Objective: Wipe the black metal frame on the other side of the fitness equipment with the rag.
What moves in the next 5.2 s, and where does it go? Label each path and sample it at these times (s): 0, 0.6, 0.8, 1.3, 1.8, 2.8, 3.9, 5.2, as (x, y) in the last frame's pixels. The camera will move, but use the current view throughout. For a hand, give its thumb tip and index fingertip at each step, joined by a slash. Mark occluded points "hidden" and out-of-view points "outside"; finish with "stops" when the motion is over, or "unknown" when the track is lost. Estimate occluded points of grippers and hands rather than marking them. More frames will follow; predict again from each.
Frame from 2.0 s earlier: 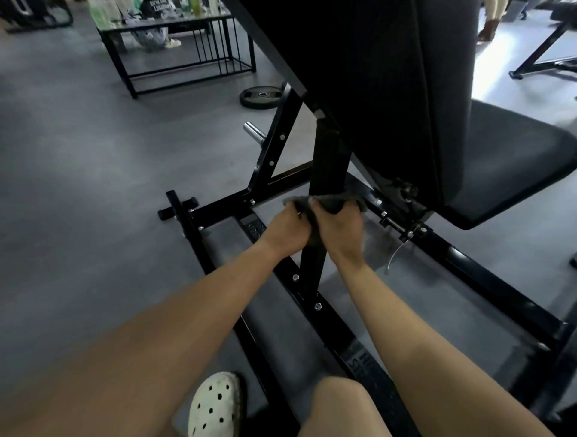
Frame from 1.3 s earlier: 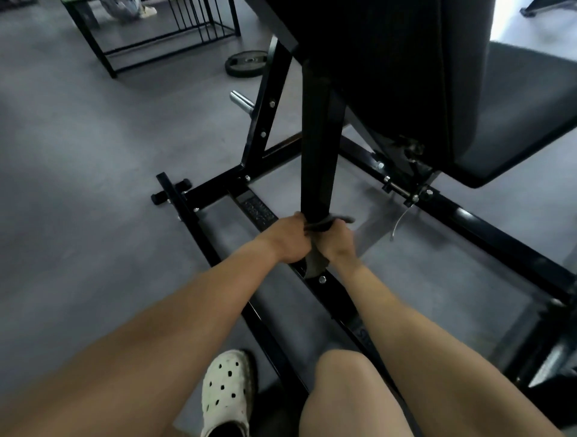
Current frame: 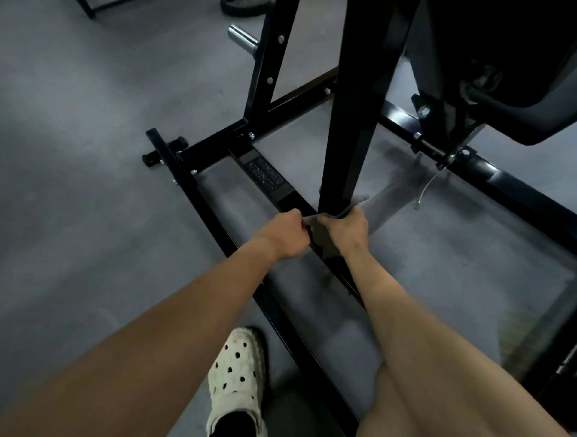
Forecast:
gray cleaning rag: (325, 229) (320, 239) (329, 240) (305, 237) (307, 226) (348, 207) (251, 233) (212, 230)
left hand: (301, 229)/(301, 228) (293, 226)/(294, 230) (290, 227)/(292, 232) (280, 235)/(282, 238) (284, 235)/(286, 236) (291, 233)/(293, 237) (250, 262)/(242, 248) (198, 219)/(198, 217)
right hand: (318, 221)/(334, 216) (319, 233)/(335, 235) (319, 243)/(321, 242) (315, 234)/(306, 234) (316, 229)/(312, 228) (348, 227)/(336, 215) (254, 249)/(249, 234) (213, 238)/(219, 224)

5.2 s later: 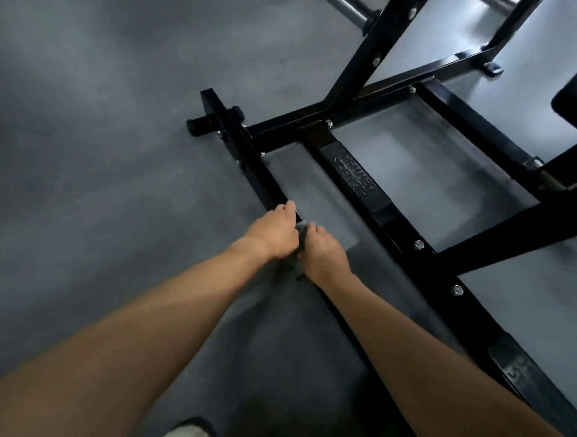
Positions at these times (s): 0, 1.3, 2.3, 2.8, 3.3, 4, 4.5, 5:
gray cleaning rag: (301, 238) (255, 180) (336, 218) (383, 218) (384, 212) (376, 209) (371, 202) (345, 181)
left hand: (290, 222)/(289, 218) (243, 176)/(241, 174) (324, 202)/(315, 198) (352, 205)/(345, 205) (347, 216)/(340, 215) (339, 219)/(335, 219) (326, 214)/(324, 214) (299, 199)/(296, 193)
right hand: (298, 247)/(304, 230) (264, 197)/(260, 155) (345, 217)/(340, 217) (366, 236)/(387, 212) (382, 230)/(401, 211) (381, 235)/(378, 216) (379, 233)/(364, 209) (353, 200)/(341, 176)

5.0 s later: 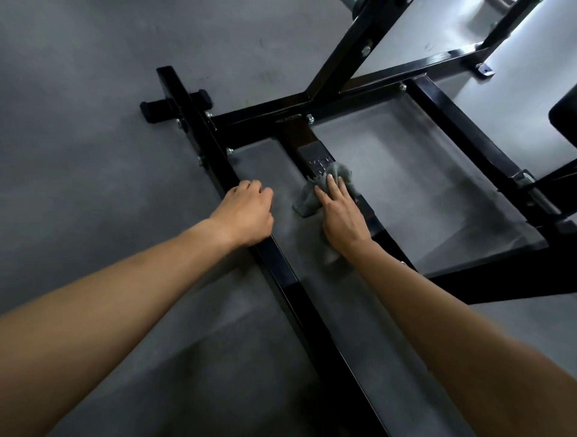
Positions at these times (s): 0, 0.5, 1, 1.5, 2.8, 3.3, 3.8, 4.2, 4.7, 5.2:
gray cleaning rag: (323, 187) (298, 153) (291, 137) (299, 130) (288, 133) (233, 118) (211, 127) (211, 126) (216, 132) (201, 121)
left hand: (267, 209)/(265, 201) (252, 181)/(244, 182) (258, 185)/(253, 186) (259, 188)/(256, 189) (257, 188)/(258, 187) (205, 117)/(205, 123) (198, 140)/(194, 127) (213, 148)/(194, 111) (215, 150)/(198, 114) (156, 121)/(153, 106)
right hand: (330, 210)/(319, 182) (304, 171)/(296, 144) (290, 153)/(289, 136) (298, 143)/(313, 139) (286, 159)/(287, 131) (245, 111)/(240, 103) (223, 129)/(221, 129) (226, 133)/(220, 136) (230, 144)/(222, 145) (174, 143)/(177, 133)

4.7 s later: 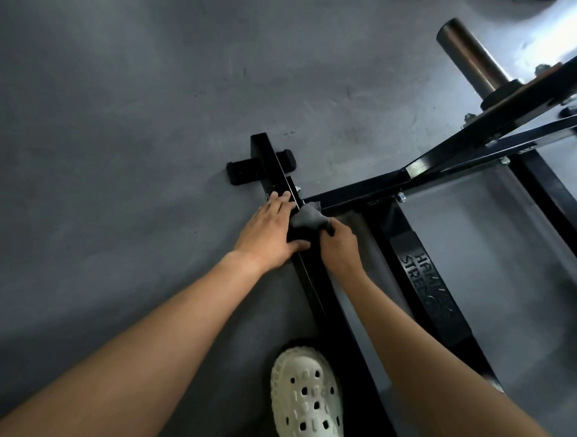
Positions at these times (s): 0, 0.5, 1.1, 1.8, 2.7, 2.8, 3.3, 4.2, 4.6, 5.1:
gray cleaning rag: (309, 219) (296, 207) (278, 185) (257, 153) (260, 150) (259, 133) (266, 120) (266, 124) (251, 131) (233, 148)
left hand: (309, 243)/(293, 197) (254, 208)/(249, 186) (243, 207)/(240, 191) (245, 212)/(240, 196) (280, 204)/(262, 172) (288, 203)/(264, 161) (288, 203)/(267, 154) (287, 205)/(267, 156) (282, 200)/(269, 180) (274, 204)/(267, 183)
right hand: (324, 235)/(314, 234) (267, 232)/(268, 214) (263, 221)/(255, 197) (250, 177)/(248, 150) (280, 155)/(279, 149) (276, 144)/(277, 143) (273, 138)/(270, 154) (275, 142)/(273, 142) (240, 149)/(234, 152) (235, 158)/(232, 156)

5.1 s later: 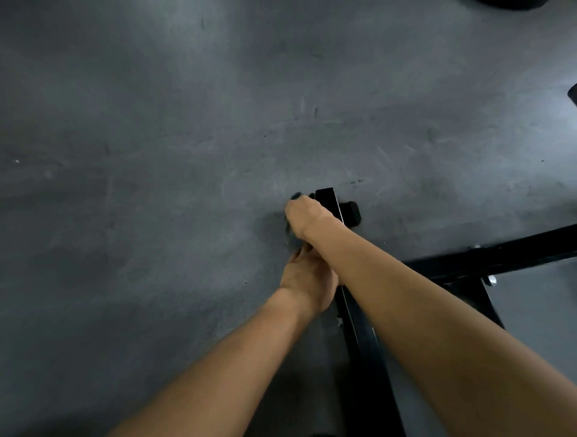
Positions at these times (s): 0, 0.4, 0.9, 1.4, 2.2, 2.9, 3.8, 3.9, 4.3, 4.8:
gray cleaning rag: (297, 200) (337, 207) (367, 260) (373, 266) (388, 260) (412, 277) (434, 257) (435, 254) (417, 259) (432, 258)
left hand: (334, 272)/(329, 244) (346, 274)/(329, 222) (347, 275)/(352, 233) (366, 290)/(362, 248) (363, 288)/(359, 244) (360, 288)/(363, 257) (404, 287)/(408, 267) (405, 286)/(409, 265) (404, 285)/(410, 261) (402, 284)/(411, 260)
right hand: (298, 212)/(294, 207) (371, 210)/(352, 191) (373, 280)/(373, 268) (390, 254)/(394, 259) (400, 279)/(398, 271) (404, 305)/(410, 297) (435, 277)/(434, 265) (443, 270)/(442, 261) (432, 254)/(427, 264) (458, 248)/(450, 259)

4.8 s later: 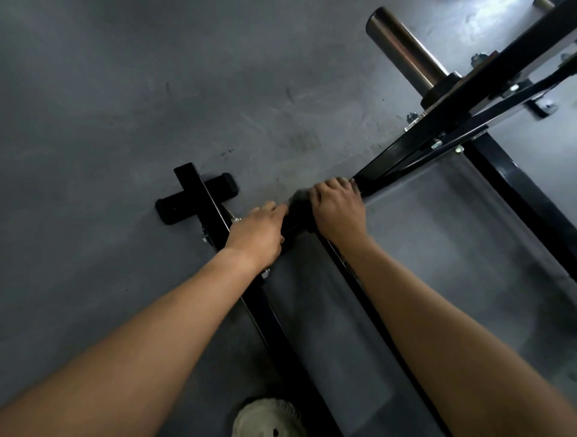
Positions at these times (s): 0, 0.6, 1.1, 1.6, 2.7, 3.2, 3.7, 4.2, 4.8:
gray cleaning rag: (305, 205) (337, 191) (349, 195) (350, 197) (280, 205) (194, 181) outside hidden hidden
left hand: (280, 237)/(283, 213) (281, 237)/(283, 213) (281, 237)/(283, 213) (281, 237)/(284, 212) (275, 237)/(278, 224) (173, 194)/(156, 171) outside unknown
right hand: (320, 190)/(321, 202) (340, 211)/(343, 204) (353, 221)/(365, 200) (367, 213)/(363, 198) (289, 200)/(295, 211) (200, 172)/(198, 162) outside unknown

